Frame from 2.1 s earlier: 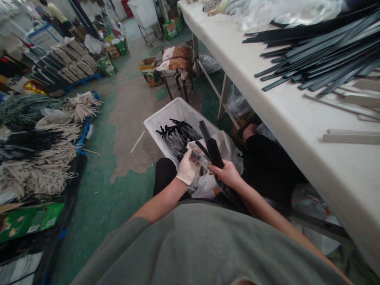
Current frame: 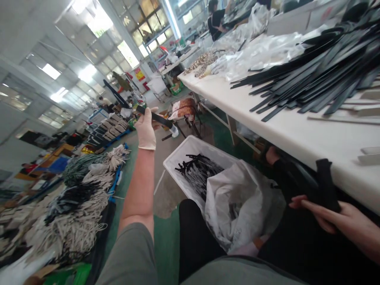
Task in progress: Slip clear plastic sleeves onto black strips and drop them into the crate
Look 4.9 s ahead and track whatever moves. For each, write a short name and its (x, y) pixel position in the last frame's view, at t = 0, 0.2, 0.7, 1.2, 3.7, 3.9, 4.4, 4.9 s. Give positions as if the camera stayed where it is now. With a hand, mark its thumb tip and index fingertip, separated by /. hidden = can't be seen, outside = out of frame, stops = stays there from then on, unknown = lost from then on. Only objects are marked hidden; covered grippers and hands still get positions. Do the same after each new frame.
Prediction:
bundle of black strips: (327, 194) (282, 166) (226, 173) (225, 185) (298, 198) (248, 197) (247, 203) (244, 197)
black strip: (157, 118) (160, 126) (194, 155) (193, 163) hidden hidden hidden hidden
clear plastic sleeve: (174, 131) (179, 143) (212, 181) (208, 182) hidden hidden hidden hidden
clear plastic sleeve: hidden hidden hidden hidden (212, 195) (224, 199) (231, 206) (229, 189)
left hand: (146, 104)/(155, 110) (146, 108)/(154, 115) (171, 116)/(181, 123) (161, 119)/(167, 128) (215, 194)/(216, 199) (230, 201)/(225, 210) (234, 210)/(231, 210) (227, 185)/(222, 192)
right hand: (299, 195)/(306, 210) (261, 176)/(252, 171) (210, 191)/(207, 187) (218, 200)/(218, 201) (274, 204)/(271, 209) (239, 211)/(235, 201) (244, 216)/(240, 213) (232, 204)/(241, 210)

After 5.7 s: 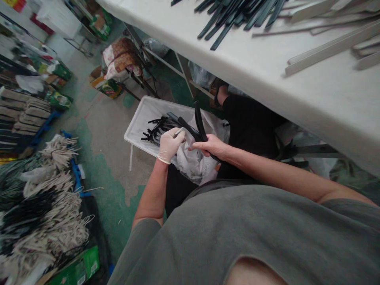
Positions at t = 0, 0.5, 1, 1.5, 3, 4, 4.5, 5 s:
bundle of black strips: (201, 136) (199, 139) (199, 133) (198, 137) (217, 143) (208, 146) (216, 139) (213, 153)
clear plastic sleeve: (189, 141) (205, 159) (200, 150) (198, 153) (175, 146) (180, 148) (186, 147) (171, 152)
black strip: hidden hidden hidden hidden hidden hidden (216, 157) (203, 156)
left hand: (183, 132)/(182, 140) (164, 120)/(166, 128) unknown
right hand: (191, 146)/(193, 150) (193, 153)/(199, 153) (194, 145)/(202, 145) (196, 148)/(202, 149) (210, 153)/(211, 148) (206, 156)/(202, 142) (207, 147)/(215, 150) (212, 162)/(217, 162)

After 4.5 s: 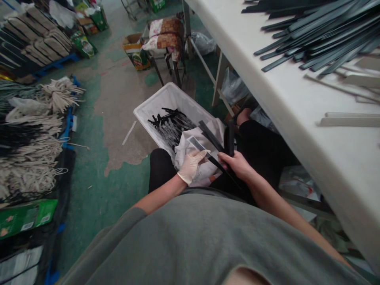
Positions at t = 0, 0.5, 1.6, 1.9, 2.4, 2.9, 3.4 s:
bundle of black strips: (228, 152) (219, 163) (207, 152) (210, 157) (217, 163) (219, 158) (212, 159)
clear plastic sleeve: (198, 146) (179, 144) (172, 143) (177, 148) (177, 148) (179, 146) (200, 164)
black strip: (221, 167) (207, 162) (200, 158) (202, 161) (206, 165) (206, 161) (215, 175)
left hand: (207, 151)/(206, 153) (189, 143)/(187, 149) (194, 150)/(191, 155) (194, 150)/(189, 155) (189, 148)/(183, 153) (192, 149)/(188, 150) (201, 158)/(196, 161)
right hand: (217, 155)/(222, 161) (215, 170)/(217, 172) (203, 162)/(208, 164) (205, 164)/(209, 166) (215, 172)/(219, 174) (215, 167)/(218, 169) (206, 168)/(210, 169)

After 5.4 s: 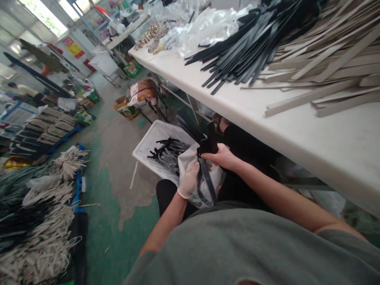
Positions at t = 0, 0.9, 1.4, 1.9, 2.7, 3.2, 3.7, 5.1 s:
bundle of black strips: (208, 143) (214, 111) (238, 132) (244, 137) (204, 169) (202, 161) (201, 162) (215, 173)
clear plastic sleeve: (209, 182) (169, 150) hidden hidden hidden hidden hidden hidden
black strip: (207, 176) (179, 148) hidden hidden hidden hidden hidden hidden
clear plastic sleeve: hidden hidden hidden hidden (194, 182) (196, 177) (199, 178) (180, 171)
left hand: (201, 161)/(205, 163) (137, 142)/(143, 141) (195, 163)/(196, 167) (201, 172)/(199, 172) (190, 184)/(194, 182) (195, 177)/(200, 179) unknown
right hand: (200, 157)/(200, 156) (207, 127)/(206, 124) (235, 143)/(240, 144) (243, 146)/(245, 142) (196, 176)/(196, 179) (198, 173)/(196, 169) (201, 173)/(198, 170) (218, 179)/(222, 185)

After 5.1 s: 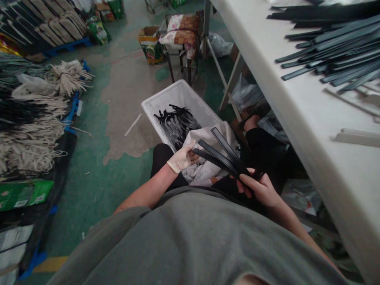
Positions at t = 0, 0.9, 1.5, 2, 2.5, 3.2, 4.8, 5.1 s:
bundle of black strips: (236, 167) (226, 157) (234, 157) (230, 151) (220, 153) (227, 154) (267, 150) (252, 133)
clear plastic sleeve: (192, 145) (202, 152) (190, 143) (177, 133) (190, 144) (190, 143) (199, 176) (218, 186)
black strip: hidden (216, 162) (219, 160) (212, 153) (212, 160) (212, 158) (210, 189) (228, 177)
left hand: (194, 141)/(196, 147) (215, 155)/(214, 161) unknown
right hand: (238, 174)/(235, 181) (221, 164)/(226, 175) (226, 163)/(228, 171) (222, 161)/(226, 168) (217, 160)/(220, 166) (221, 162)/(222, 167) (251, 164)/(239, 161) (237, 141)/(228, 139)

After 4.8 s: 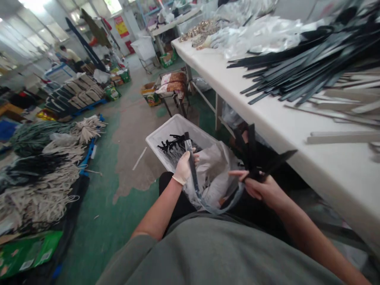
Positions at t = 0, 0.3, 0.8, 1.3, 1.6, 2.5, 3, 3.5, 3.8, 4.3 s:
bundle of black strips: (252, 162) (236, 150) (225, 158) (239, 149) (259, 138) (263, 150) (265, 155) (242, 164) (226, 170) (222, 154)
clear plastic sleeve: (201, 198) (220, 205) (227, 193) (212, 201) (204, 194) hidden hidden hidden hidden hidden
black strip: (214, 211) (227, 194) (227, 191) (215, 194) (215, 180) hidden hidden hidden hidden hidden
clear plastic sleeve: hidden hidden hidden hidden hidden hidden hidden (200, 163) (201, 165) (220, 189)
left hand: (189, 150)/(193, 150) (218, 169)/(220, 174) (230, 180)/(229, 183) (227, 182)/(221, 193) (196, 178)/(198, 185) (204, 166)/(202, 172) (209, 179)/(208, 182) (202, 169)/(201, 169) (204, 174)/(206, 172) (204, 172)/(211, 168)
right hand: (241, 177)/(233, 176) (225, 159)/(219, 158) (220, 170)/(219, 170) (228, 160)/(225, 161) (245, 148)/(241, 147) unknown

